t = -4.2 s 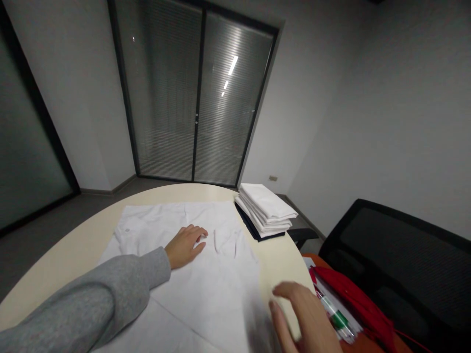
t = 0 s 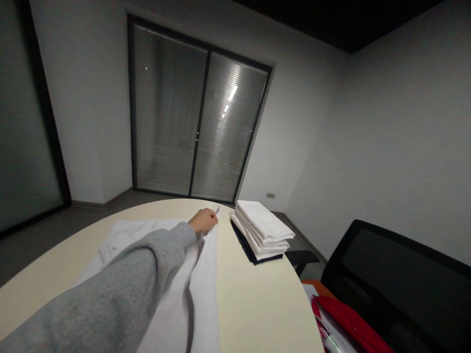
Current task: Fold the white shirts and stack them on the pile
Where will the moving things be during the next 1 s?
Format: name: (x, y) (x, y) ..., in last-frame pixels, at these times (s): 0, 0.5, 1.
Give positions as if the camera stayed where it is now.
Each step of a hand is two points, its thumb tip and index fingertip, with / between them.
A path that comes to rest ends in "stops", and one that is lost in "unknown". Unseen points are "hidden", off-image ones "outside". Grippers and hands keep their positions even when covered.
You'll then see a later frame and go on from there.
white shirt: (180, 299) (176, 306) outside
left hand: (220, 222)/(216, 219) (192, 227)/(189, 223) (186, 227)/(188, 225)

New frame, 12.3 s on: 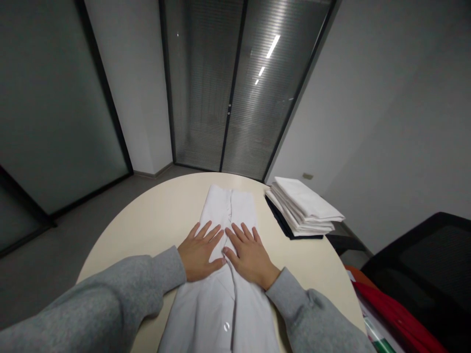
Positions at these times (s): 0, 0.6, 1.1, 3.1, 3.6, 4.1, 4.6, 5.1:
white shirt: (223, 279) (223, 279) (223, 279) hidden (228, 233) (229, 260) (231, 321) (226, 310)
right hand: (224, 250)/(226, 229) (231, 257)/(225, 231) (228, 263)/(225, 233) unknown

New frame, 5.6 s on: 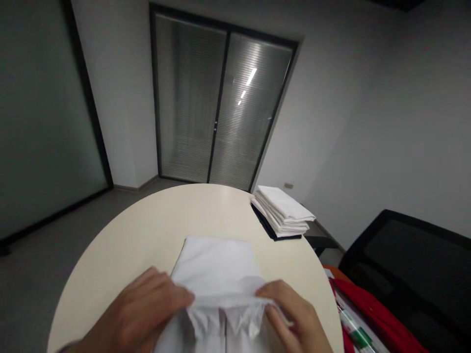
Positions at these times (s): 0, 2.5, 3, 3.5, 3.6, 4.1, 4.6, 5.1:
white shirt: (217, 289) (217, 285) (217, 285) (211, 302) (211, 304) (215, 284) (214, 274) (215, 275)
right hand: (267, 301)/(256, 294) (242, 352)/(229, 327) unknown

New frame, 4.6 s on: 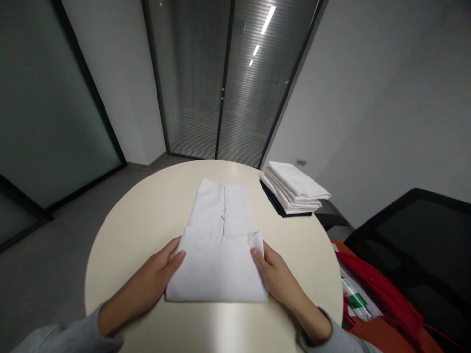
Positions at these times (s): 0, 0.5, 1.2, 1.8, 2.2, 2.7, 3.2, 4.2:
white shirt: (221, 247) (222, 247) (224, 245) (224, 245) (223, 238) (221, 231) (221, 248) (226, 254)
left hand: (187, 249)/(194, 237) (186, 281)/(182, 238) (216, 285)/(227, 248) (197, 199)/(193, 190) unknown
right hand: (251, 246)/(245, 242) (255, 256)/(261, 235) (239, 259)/(240, 233) (239, 213)/(238, 204) unknown

